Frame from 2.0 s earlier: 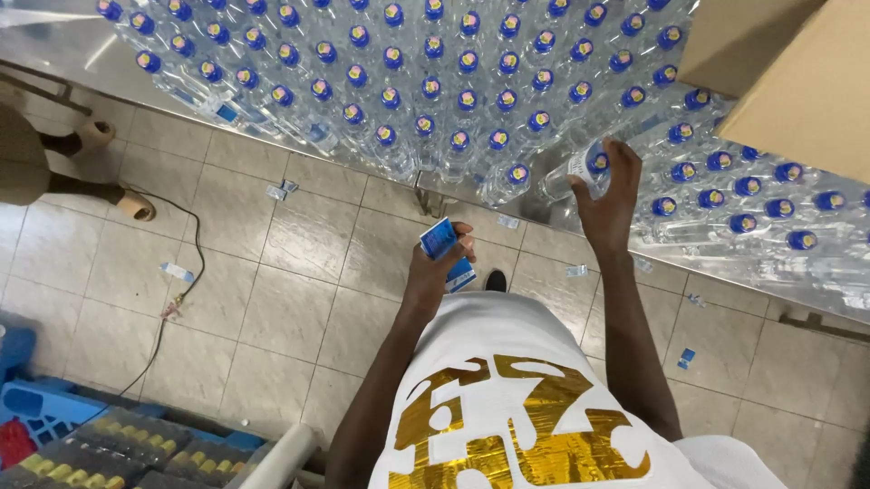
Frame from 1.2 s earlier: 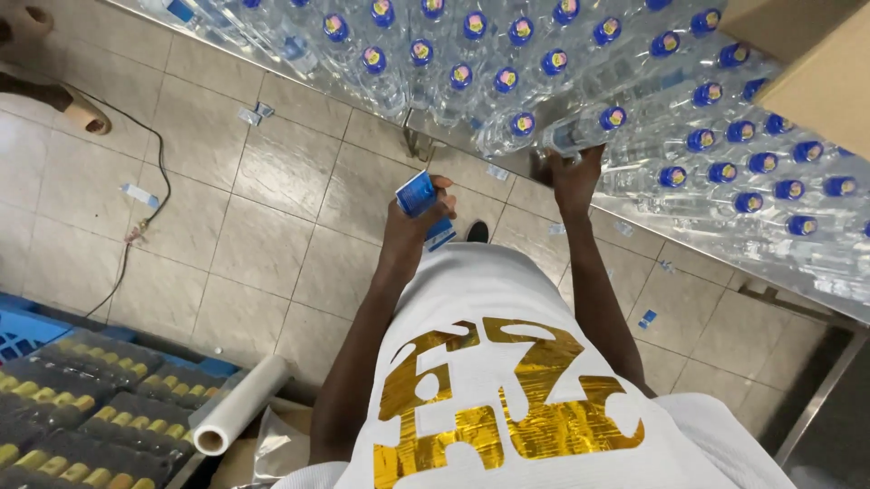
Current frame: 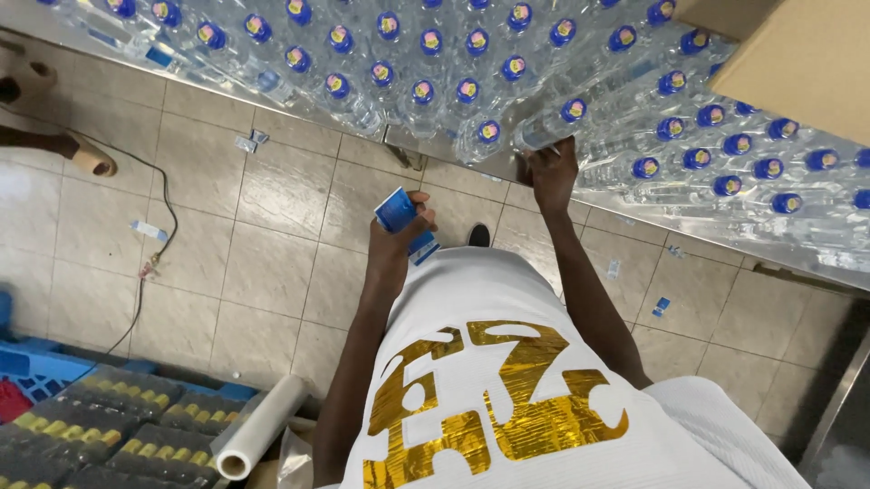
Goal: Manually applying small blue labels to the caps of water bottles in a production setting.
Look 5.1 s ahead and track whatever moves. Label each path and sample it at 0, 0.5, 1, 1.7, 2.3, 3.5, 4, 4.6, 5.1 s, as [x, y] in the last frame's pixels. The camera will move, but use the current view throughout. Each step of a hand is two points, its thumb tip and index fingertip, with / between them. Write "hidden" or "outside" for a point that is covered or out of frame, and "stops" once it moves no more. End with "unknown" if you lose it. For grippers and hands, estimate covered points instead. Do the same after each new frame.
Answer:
stack of blue and white labels: [404, 223] [410, 219] [439, 217] [443, 200] [449, 211] [432, 210] [436, 207] [428, 208] [425, 209]
clear water bottle with blue cap: [548, 125] [536, 92] stops
clear water bottle with blue cap: [598, 61] [598, 61] [592, 63] [565, 129] [577, 127] [577, 127] [575, 121] stops
blue and white label sleeve: [536, 133] [526, 104] hidden hidden hidden hidden hidden hidden hidden
blue and white label sleeve: hidden hidden hidden hidden [520, 169] [605, 98] [590, 114] [598, 99] [572, 120]
left hand: [433, 214]/[425, 199] [436, 216]/[428, 192] [449, 219]/[457, 195] [467, 198]/[459, 189] [467, 182]/[466, 190] [445, 184]/[442, 188] [450, 182]/[448, 185] [442, 182]/[443, 184] [440, 185]/[438, 186]
right hand: [528, 150]/[551, 134] [515, 127]/[562, 97] [585, 47]/[625, 27] [549, 178]/[566, 122] [540, 167]/[558, 150] [633, 105]/[638, 87] [582, 121]/[617, 110] [574, 113]/[637, 95] [549, 132]/[610, 125]

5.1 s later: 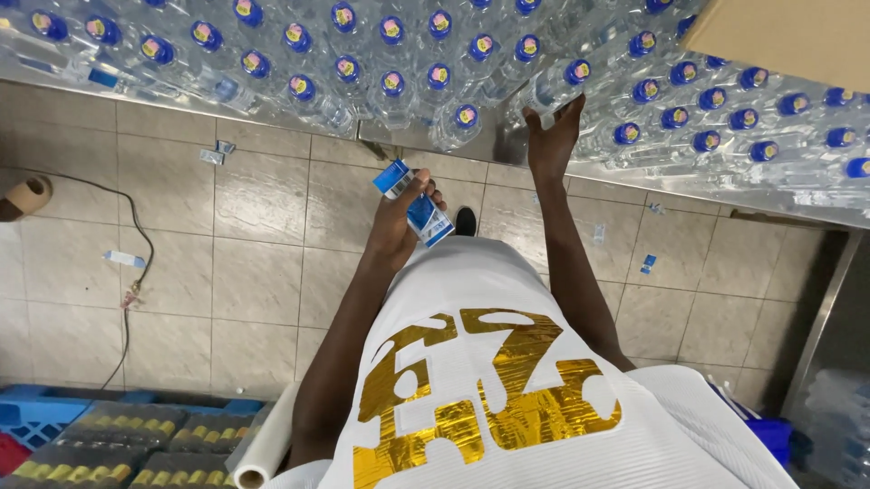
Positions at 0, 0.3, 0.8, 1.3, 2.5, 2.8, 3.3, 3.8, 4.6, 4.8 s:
stack of blue and white labels: [415, 204] [409, 206] [406, 209] [405, 199] [446, 147] [440, 150] [425, 197] [466, 192] [464, 201] [462, 200]
clear water bottle with blue cap: [549, 92] [551, 92] [552, 93] [513, 117] [498, 112] [491, 104] [499, 104] stops
clear water bottle with blue cap: [598, 145] [598, 145] [598, 145] [598, 145] [598, 145] [598, 145] [598, 145] [550, 138] stops
blue and white label sleeve: [548, 92] [538, 100] [539, 102] [506, 123] hidden hidden hidden hidden hidden hidden
left hand: [427, 177]/[425, 178] [422, 180]/[419, 182] [418, 181]/[415, 182] [412, 185]/[413, 177] [448, 129]/[456, 124] [442, 132]/[446, 129] [443, 183]/[437, 182] [488, 185]/[481, 181] [475, 170]/[479, 177] [477, 171]/[478, 175]
right hand: [526, 108]/[586, 94] [519, 115]/[569, 99] [527, 105]/[582, 86] [497, 135]/[536, 107] [488, 129]/[513, 110] [486, 121]/[511, 100] [570, 165]/[624, 156] [516, 154]/[571, 130] [531, 174]/[550, 148] [546, 164]/[566, 136]

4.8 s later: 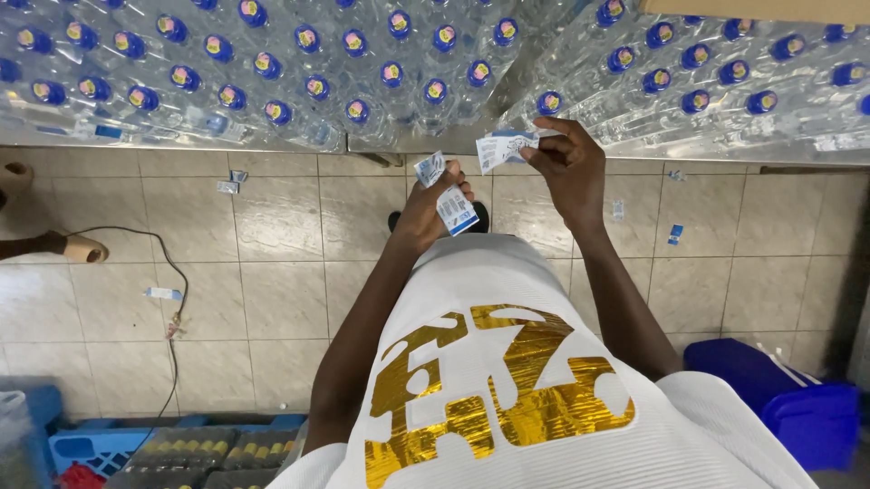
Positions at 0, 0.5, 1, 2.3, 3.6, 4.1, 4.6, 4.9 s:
stack of blue and white labels: [447, 197] [447, 198] [436, 203] [431, 207] [428, 209] [437, 207] [445, 200] [448, 191]
clear water bottle with blue cap: [525, 120] [525, 120] [525, 120] [525, 123] [457, 132] stops
clear water bottle with blue cap: [593, 82] [593, 82] [593, 82] [593, 82] [593, 82] [591, 86] [550, 110] [544, 115]
blue and white label sleeve: [506, 148] [565, 122] [540, 113] [512, 129] [450, 138] hidden hidden hidden
left hand: [457, 166]/[460, 170] [463, 181]/[457, 178] [449, 181]/[444, 183] [446, 184]/[445, 180] [440, 183]/[435, 183] [441, 201]/[447, 178] [460, 193]/[456, 185] [457, 178]/[455, 169]
right hand: [520, 150]/[536, 118] [594, 122]/[577, 88] [554, 90]/[554, 94] [503, 149]/[527, 117] [456, 150]/[478, 129] [586, 78]/[631, 45] [560, 91]/[580, 85] [519, 141]/[551, 102]

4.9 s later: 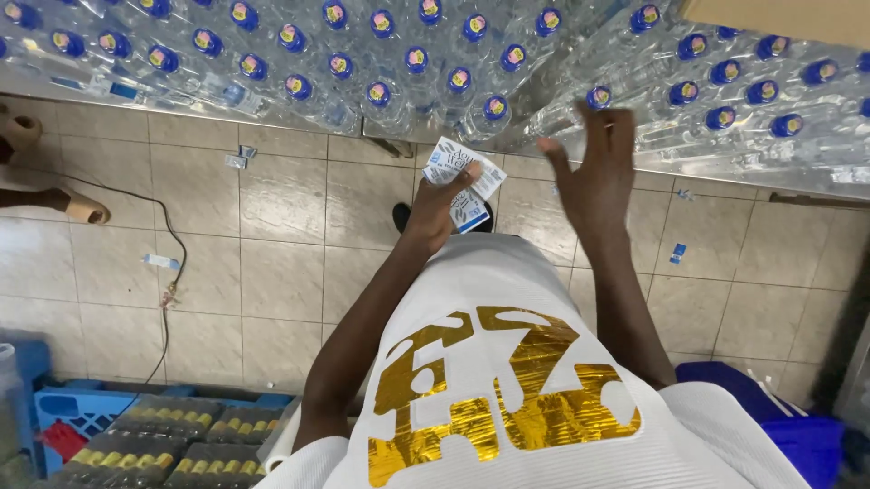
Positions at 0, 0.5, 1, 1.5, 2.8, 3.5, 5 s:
clear water bottle with blue cap: [563, 117] [563, 117] [563, 117] [563, 117] [563, 117] [570, 111] [545, 104]
blue and white label sleeve: hidden [553, 138] [622, 80] [623, 86] [610, 107] [588, 103] [535, 109]
right hand: [542, 139]/[578, 103] [571, 134]/[594, 122] [636, 102]/[650, 82] [637, 106]/[642, 95] [614, 102]/[619, 101] [581, 119]/[607, 79] [530, 132]/[556, 106]

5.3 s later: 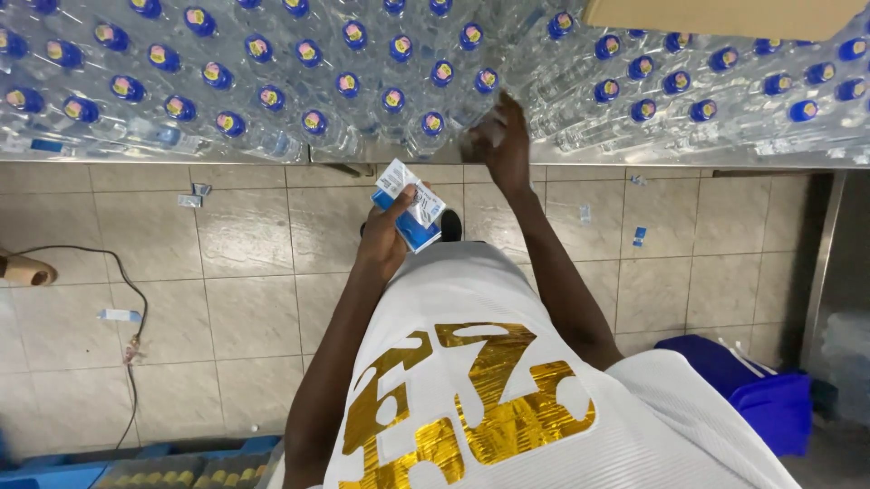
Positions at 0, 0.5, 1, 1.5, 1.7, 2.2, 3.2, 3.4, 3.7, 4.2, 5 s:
stack of blue and white labels: [408, 205] [413, 209] [425, 208] [436, 215] [426, 218] [415, 214] [418, 218] [414, 218] [412, 219] [400, 220] [400, 220]
clear water bottle with blue cap: [538, 52] [531, 67] [515, 130] [519, 125] [519, 125] [519, 125] [522, 123] [521, 123] [520, 127] [520, 127] [465, 142]
blue and white label sleeve: hidden hidden hidden [461, 222] [472, 204] [552, 113] [538, 113] [535, 113] [522, 127] [505, 135] [459, 148]
left hand: [412, 192]/[414, 180] [424, 201]/[418, 188] [442, 199]/[438, 193] [464, 220]/[454, 201] [455, 223]/[448, 211] [437, 196]/[434, 200] [441, 201]/[437, 206] [436, 201]/[433, 204] [434, 201]/[431, 206] [417, 195]/[417, 199] [401, 203]/[403, 193]
right hand: [471, 138]/[502, 92] [523, 49]/[553, 25] [517, 124]/[544, 76] [455, 208]/[439, 173] [469, 192]/[464, 156] [567, 96]/[570, 78] [524, 131]/[554, 93] [519, 137]/[562, 88] [503, 149]/[542, 101] [497, 154]/[525, 125] [450, 163]/[478, 138]

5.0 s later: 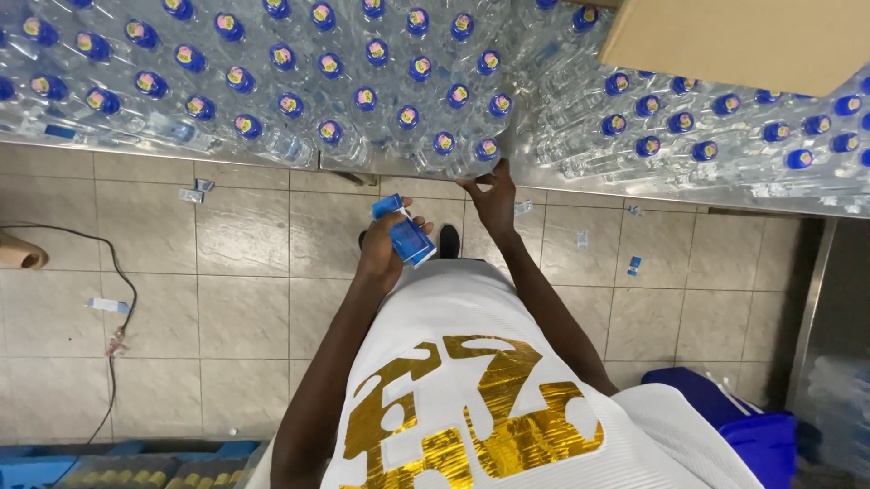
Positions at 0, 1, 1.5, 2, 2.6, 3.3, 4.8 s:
stack of blue and white labels: [404, 231] [465, 231] [494, 234] [508, 245] [460, 240] [422, 250] [535, 183]
clear water bottle with blue cap: [582, 140] [566, 152] [540, 157] stops
blue and white label sleeve: hidden hidden [526, 238] [572, 172] [604, 134] [583, 138] [570, 144]
left hand: [406, 214]/[409, 204] [485, 215]/[471, 211] [506, 209]/[502, 213] [506, 209]/[511, 218] [464, 204]/[467, 214] [430, 216]/[433, 225] [561, 159]/[558, 161]
right hand: [457, 180]/[485, 157] [572, 136]/[591, 132] [523, 269]/[523, 229] [591, 169]/[608, 154] [627, 140]/[623, 123] [595, 135]/[587, 135] [566, 125]/[566, 119]

